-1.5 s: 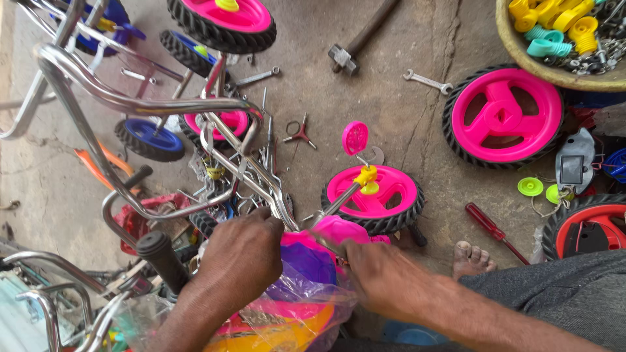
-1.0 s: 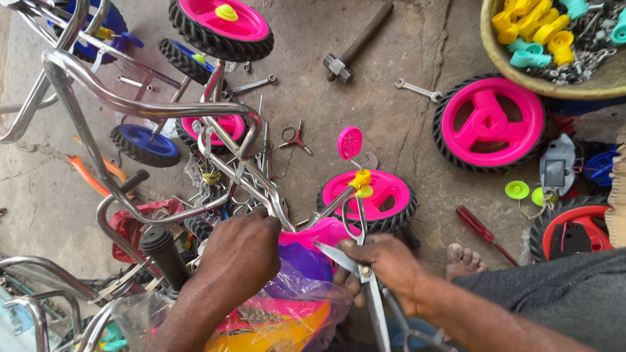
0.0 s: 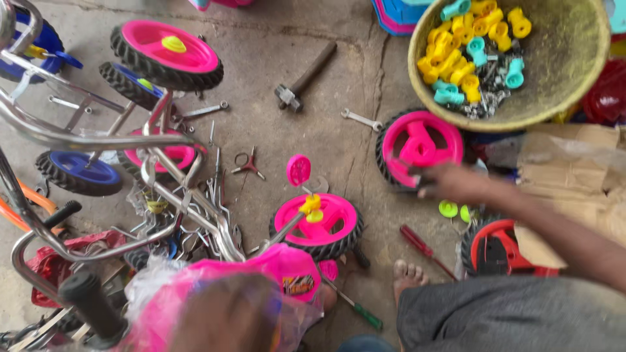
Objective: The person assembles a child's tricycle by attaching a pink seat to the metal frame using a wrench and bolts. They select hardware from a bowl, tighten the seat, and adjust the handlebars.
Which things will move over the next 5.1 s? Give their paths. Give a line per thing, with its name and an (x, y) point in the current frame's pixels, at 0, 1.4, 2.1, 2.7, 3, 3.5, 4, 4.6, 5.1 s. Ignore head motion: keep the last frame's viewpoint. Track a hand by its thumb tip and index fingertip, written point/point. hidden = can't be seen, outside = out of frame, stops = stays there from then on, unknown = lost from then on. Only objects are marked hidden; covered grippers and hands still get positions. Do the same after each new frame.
chrome tricycle with pink wheels and front shield: (233, 252) (299, 48) stops
large metal scissors: (423, 182) (468, 167) stops
small steel bolt: hidden hidden hidden (470, 91) (467, 113) (457, 122) (448, 130) (437, 140) (428, 149)
teal plastic connector: (515, 73) (515, 73) (515, 73) (515, 73) (515, 73) (515, 73) (515, 73) (494, 96) (507, 87)
yellow plastic connector: hidden hidden outside outside outside outside outside (454, 75) (448, 77)
left hand: (269, 296)/(258, 264) (438, 141)/(439, 144) (439, 144)/(437, 141) (436, 133)/(434, 126) (464, 124)/(461, 113) (453, 100)/(434, 74) (445, 125)/(447, 135) (429, 133)/(431, 131) (425, 150)/(428, 136)
right hand: (418, 196)/(410, 177) (480, 106)/(474, 100) (468, 98)/(463, 98) (475, 90)/(469, 91) (479, 113)/(473, 109) (519, 82)/(516, 78) (453, 138)/(451, 133) (435, 128)/(433, 98) (465, 107)/(457, 103)

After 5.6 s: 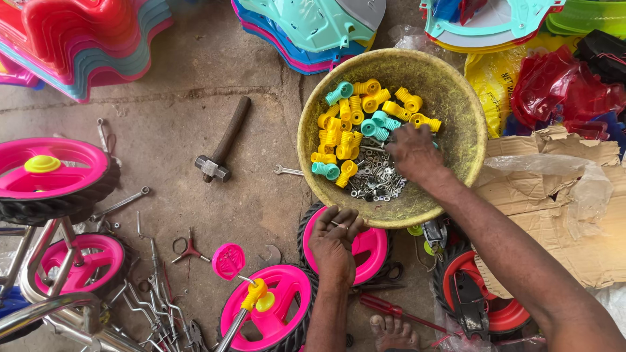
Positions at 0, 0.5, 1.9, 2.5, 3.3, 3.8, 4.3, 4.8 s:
small steel bolt: (339, 225) (342, 222) (379, 219) (376, 222) (364, 231) (362, 231) (366, 232) (357, 229)
left hand: (342, 223)/(336, 207) (335, 216)/(338, 207) (377, 223)/(379, 213) (381, 228)/(372, 210) (364, 236)/(365, 227) (363, 237)/(363, 228) (366, 236)/(365, 228) (360, 233)/(360, 226)
right hand: (400, 153)/(394, 158) (381, 160)/(377, 160) (398, 202)/(394, 196) (390, 226)/(387, 219) (406, 129)/(407, 140) (377, 156)/(359, 155) (382, 155)/(378, 157) (411, 159)/(415, 158)

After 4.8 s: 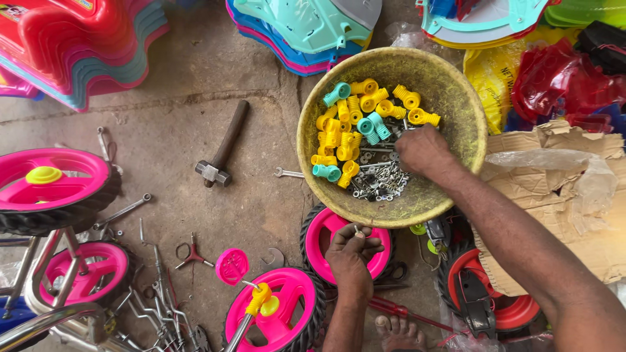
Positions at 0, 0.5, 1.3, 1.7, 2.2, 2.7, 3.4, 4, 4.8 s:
chrome tricycle with pink wheels and front shield: (83, 328) (83, 328) (83, 328) (83, 328) (83, 328) (83, 328) (83, 328) (83, 328) outside
small steel bolt: (357, 230) (357, 229) (360, 229) (355, 231) (351, 245) (341, 257) hidden hidden outside
left hand: (360, 233)/(359, 227) (360, 236)/(360, 227) (361, 233)/(360, 226) (355, 236)/(358, 227) (349, 249)/(353, 245) (341, 262)/(344, 252) (346, 284)/(346, 279) outside/(260, 330) outside
right hand: (409, 155)/(413, 154) (397, 159)/(390, 157) (397, 171)/(381, 175) (378, 162)/(375, 158) (379, 152)/(369, 149) (366, 157)/(366, 156) (382, 155)/(389, 148) (298, 305)/(290, 283) outside

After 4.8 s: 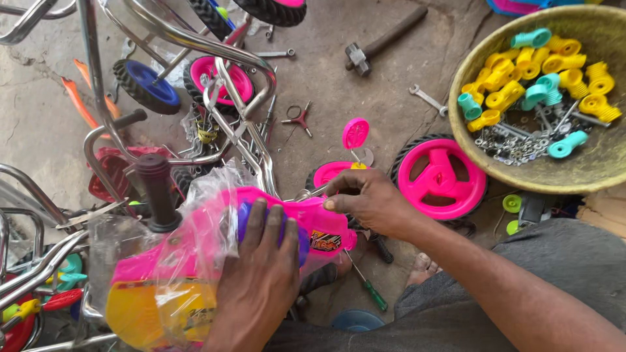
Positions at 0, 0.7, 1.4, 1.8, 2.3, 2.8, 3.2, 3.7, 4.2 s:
chrome tricycle with pink wheels and front shield: (264, 196) (267, 193) (270, 191) (276, 194) (273, 193) (278, 193) (273, 190) (271, 187) (258, 182)
small steel bolt: (311, 195) (308, 195) (308, 218) (308, 214) (306, 215) hidden hidden hidden hidden
left hand: (293, 263)/(291, 218) (290, 211)/(281, 201) (289, 216)/(282, 209) (286, 214)/(284, 201) (292, 215)/(287, 211) (302, 215)/(296, 216) (290, 212)/(283, 207) (300, 214)/(289, 202) (171, 215)/(157, 242)
right hand: (324, 203)/(323, 196) (316, 217)/(310, 213) (317, 226)/(316, 219) (315, 224)/(314, 214) (311, 224)/(315, 216) (311, 221)/(316, 217) (305, 221)/(318, 193) (303, 219)/(298, 190) (307, 212)/(302, 190)

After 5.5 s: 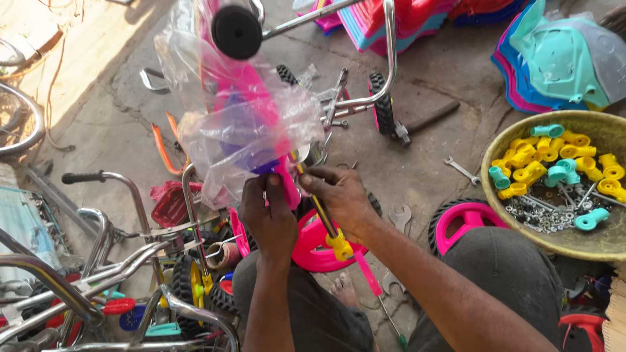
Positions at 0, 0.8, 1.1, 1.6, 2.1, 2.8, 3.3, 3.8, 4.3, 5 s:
chrome tricycle with pink wheels and front shield: (298, 147) (303, 153) (300, 148) (297, 163) (297, 159) (301, 158) (300, 160) (283, 165) (285, 175) (287, 159)
left hand: (273, 179)/(276, 180) (295, 172)/(273, 167) (294, 170)/(267, 166) (290, 187)/(265, 183) (285, 173)/(267, 177) (284, 175)/(265, 172) (303, 193)/(265, 172) (276, 181)/(247, 183) (284, 200)/(264, 201) (286, 182)/(257, 174)
right hand: (304, 180)/(297, 176) (309, 176)/(302, 170) (312, 167)/(301, 168) (291, 179)/(291, 188) (310, 180)/(297, 178) (302, 173)/(293, 178) (303, 175)/(288, 176) (313, 185)/(312, 175) (306, 194)/(294, 186) (300, 175)/(291, 175)

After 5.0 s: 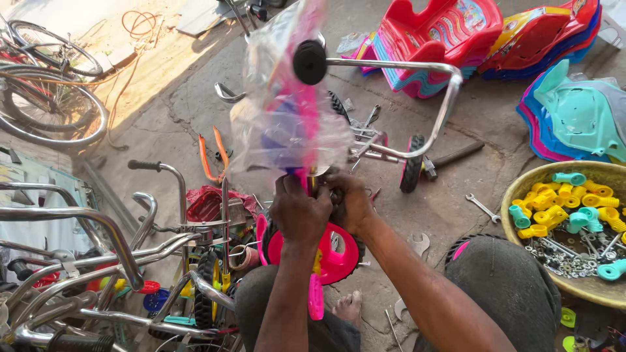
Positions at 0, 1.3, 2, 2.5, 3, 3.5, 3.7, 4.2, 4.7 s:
chrome tricycle with pink wheels and front shield: (323, 168) (369, 173) (347, 173) (341, 180) (341, 183) (341, 184) (341, 185) (348, 185) (355, 178)
left hand: (320, 187)/(297, 177) (329, 182)/(325, 183) (315, 177)/(312, 183) (311, 187)/(311, 191) (308, 190)/(310, 195) (308, 188)/(310, 192) (307, 193)/(309, 203) (316, 193)/(317, 194) (323, 182)/(322, 181)
right hand: (332, 184)/(325, 183) (352, 178)/(353, 176) (331, 183)/(341, 178) (327, 189)/(340, 185) (325, 190)/(336, 186) (324, 192)/(339, 187) (324, 192)/(339, 187) (330, 193)/(345, 187) (335, 187)/(351, 180)

